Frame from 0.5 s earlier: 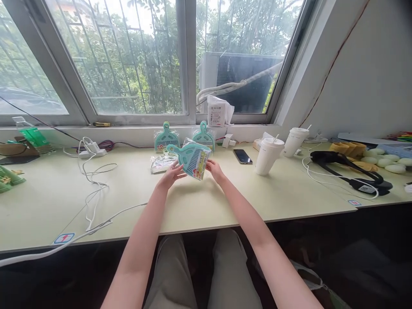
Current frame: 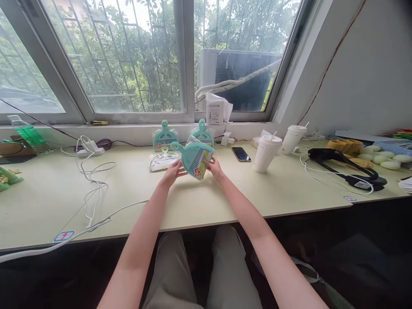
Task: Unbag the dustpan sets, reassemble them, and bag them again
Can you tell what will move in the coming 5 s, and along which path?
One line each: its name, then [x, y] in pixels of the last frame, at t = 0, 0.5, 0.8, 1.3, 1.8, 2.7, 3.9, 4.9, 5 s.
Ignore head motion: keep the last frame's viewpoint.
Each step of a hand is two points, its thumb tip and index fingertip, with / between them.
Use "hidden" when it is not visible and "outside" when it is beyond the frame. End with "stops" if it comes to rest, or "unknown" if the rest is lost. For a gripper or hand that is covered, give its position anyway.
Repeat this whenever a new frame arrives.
teal dustpan: [194, 158] [213, 154] [205, 154] [185, 160] [195, 168] [199, 179] [211, 179] stops
teal hand brush: [194, 160] [213, 154] [206, 155] [186, 162] [195, 171] [232, 176] [212, 176] stops
clear plastic bag of the teal set: [194, 155] [138, 156] [147, 166] stops
colorful label card of the teal set: [202, 165] [218, 161] [210, 162] [223, 164] [239, 167] stops
left hand: [184, 160]/[185, 158] [137, 169]/[125, 164] [161, 156]/[151, 150] [173, 158]/[174, 158] [188, 163]/[191, 163] [184, 167]/[184, 173] [199, 178]/[197, 174] [187, 174]/[195, 174] [187, 174]/[195, 175]
right hand: [202, 159]/[207, 158] [218, 158]/[222, 156] [210, 157]/[213, 156] [234, 161]/[223, 158] [198, 162]/[199, 163] [223, 169]/[225, 167] [202, 172]/[204, 170] stops

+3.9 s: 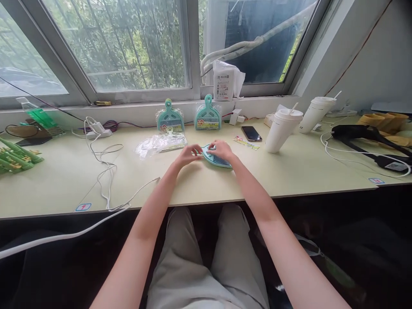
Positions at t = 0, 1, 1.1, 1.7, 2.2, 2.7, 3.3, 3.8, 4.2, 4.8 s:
teal dustpan: [216, 159] [215, 157] [215, 157] [205, 145] [187, 139] [183, 139] [190, 141] [194, 139] [202, 140] [200, 144]
teal hand brush: [218, 156] [216, 155] [216, 155] [207, 147] [190, 140] [186, 140] [191, 142] [195, 140] [203, 140] [201, 145]
clear plastic bag of the teal set: [152, 145] [152, 145] [152, 145] [152, 145] [152, 145] [152, 145] [152, 145] [152, 145] [153, 147] [161, 147]
colorful label card of the teal set: [247, 143] [247, 143] [247, 143] [247, 143] [205, 152] [215, 140] [197, 145] [200, 143] [208, 144] [205, 146]
left hand: [204, 158]/[201, 153] [192, 154]/[200, 155] [192, 154]/[200, 155] [203, 149]/[201, 141] [188, 143]/[181, 138] [184, 144]/[177, 139] [191, 144]/[185, 138] [196, 147]/[191, 137] [173, 152]/[176, 149] [175, 153]/[170, 147]
right hand: [208, 152]/[209, 150] [207, 154]/[207, 153] [207, 154]/[207, 153] [212, 136]/[212, 134] [206, 147]/[206, 152] [219, 135]/[217, 139] [195, 150]/[196, 139] [201, 141]/[202, 136] [210, 142]/[212, 139] [208, 146]/[209, 142]

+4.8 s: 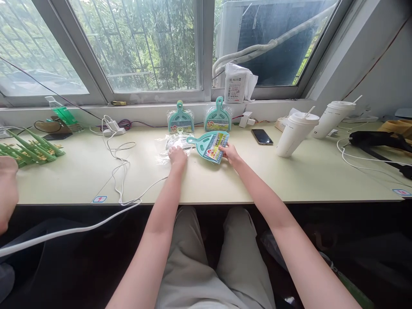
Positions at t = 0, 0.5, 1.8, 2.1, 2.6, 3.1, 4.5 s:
teal dustpan: [210, 145] [210, 147] [212, 137] [215, 134] [215, 135] [213, 135] [218, 131]
teal hand brush: [211, 146] [210, 147] [213, 138] [215, 135] [216, 136] [212, 136] [218, 133]
clear plastic bag of the teal set: [171, 147] [174, 146] [185, 126] [194, 123] [202, 126] [204, 127] [217, 131]
colorful label card of the teal set: [218, 147] [217, 148] [217, 141] [220, 139] [221, 139] [217, 140] [222, 141]
left hand: [185, 153]/[181, 147] [180, 148]/[181, 140] [195, 139]/[182, 136] [205, 142]/[204, 134] [210, 151]/[212, 143] [204, 140]/[208, 136] [216, 149]/[214, 143]
right hand: [218, 147]/[219, 143] [217, 149]/[217, 145] [217, 140]/[221, 139] [221, 139]/[224, 138] [220, 138]/[223, 137] [216, 139]/[220, 137] [222, 141]/[225, 139]

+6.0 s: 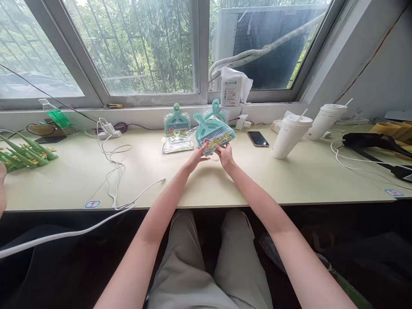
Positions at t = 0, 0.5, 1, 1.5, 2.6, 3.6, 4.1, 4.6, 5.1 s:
teal dustpan: [212, 134] [211, 134] [211, 133] [199, 135] [209, 143] [212, 121] stops
teal hand brush: [213, 135] [212, 135] [211, 134] [199, 135] [209, 145] [213, 122] stops
clear plastic bag of the teal set: [212, 135] [212, 135] [211, 134] [199, 136] [209, 145] [212, 122] stops
colorful label card of the teal set: [218, 142] [216, 141] [215, 141] [203, 141] [210, 152] [212, 130] stops
colorful label card of the green set: [178, 148] [178, 148] [178, 148] [178, 148] [178, 148] [178, 148] [178, 148] [178, 148] [185, 152]
left hand: [208, 145]/[208, 143] [207, 148]/[203, 141] [208, 148]/[203, 141] [195, 147]/[190, 139] [201, 148]/[201, 147] [202, 132]/[198, 125] [205, 131]/[197, 125] [202, 134]/[196, 122] [182, 160]/[184, 155]
right hand: [214, 144]/[219, 139] [214, 144]/[218, 140] [214, 144]/[218, 140] [224, 146]/[222, 140] [223, 147]/[225, 140] [225, 130]/[226, 121] [223, 130]/[231, 121] [220, 131]/[218, 121] [207, 147]/[206, 147]

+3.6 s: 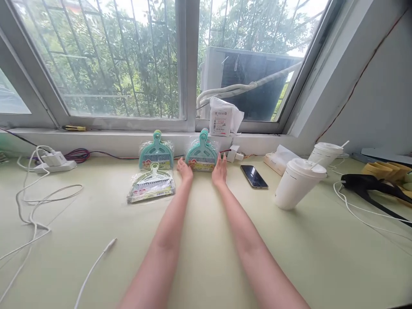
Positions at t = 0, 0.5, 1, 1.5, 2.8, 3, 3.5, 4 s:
green dustpan: [152, 185] [152, 185] [152, 185] [159, 195] [186, 189] [192, 191] [193, 196] [190, 197]
green hand brush with gray bristles: [152, 183] [152, 183] [152, 183] [159, 191] [188, 189] [194, 191] [195, 195] [192, 195]
clear plastic bag of the green set: [152, 186] [152, 186] [152, 186] [158, 195] [187, 194] [192, 197] [193, 201] [188, 203]
colorful label card of the green set: [151, 192] [151, 192] [151, 192] [163, 200] [196, 200] [202, 202] [204, 202] [199, 203]
left hand: [189, 166]/[185, 157] [193, 165]/[183, 156] [189, 174]/[181, 159] [157, 214]/[161, 203] [180, 210]/[179, 196] [182, 211]/[187, 201] [169, 195]/[174, 196] [165, 193]/[169, 198]
right hand: [217, 166]/[219, 155] [215, 165]/[224, 154] [212, 169]/[209, 156] [195, 192]/[193, 190] [205, 193]/[205, 198] [203, 196]/[207, 195] [203, 199]/[208, 193] [199, 200]/[204, 194]

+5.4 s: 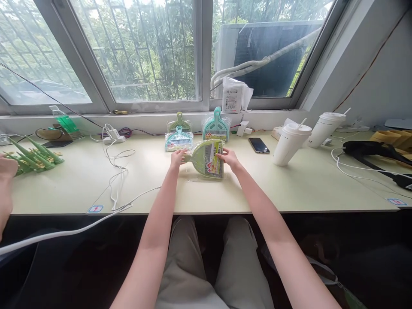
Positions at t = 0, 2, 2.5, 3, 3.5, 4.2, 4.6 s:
green dustpan: [207, 158] [212, 156] [215, 155] [204, 150] [210, 159] [209, 154] [211, 158]
clear plastic bag of the green set: [198, 159] [146, 161] [151, 167] stops
colorful label card of the green set: [216, 159] [219, 157] [220, 155] [224, 150] [270, 166] stops
left hand: [189, 148]/[190, 151] [171, 162]/[168, 157] [172, 152]/[171, 150] [197, 152]/[198, 154] [198, 153]/[203, 158] [208, 157]/[205, 148] [205, 154]/[207, 146]
right hand: [214, 154]/[217, 149] [221, 155]/[222, 153] [223, 154]/[225, 152] [226, 147]/[224, 155] [258, 147]/[252, 149] [212, 149]/[212, 149] [212, 150]/[217, 150]

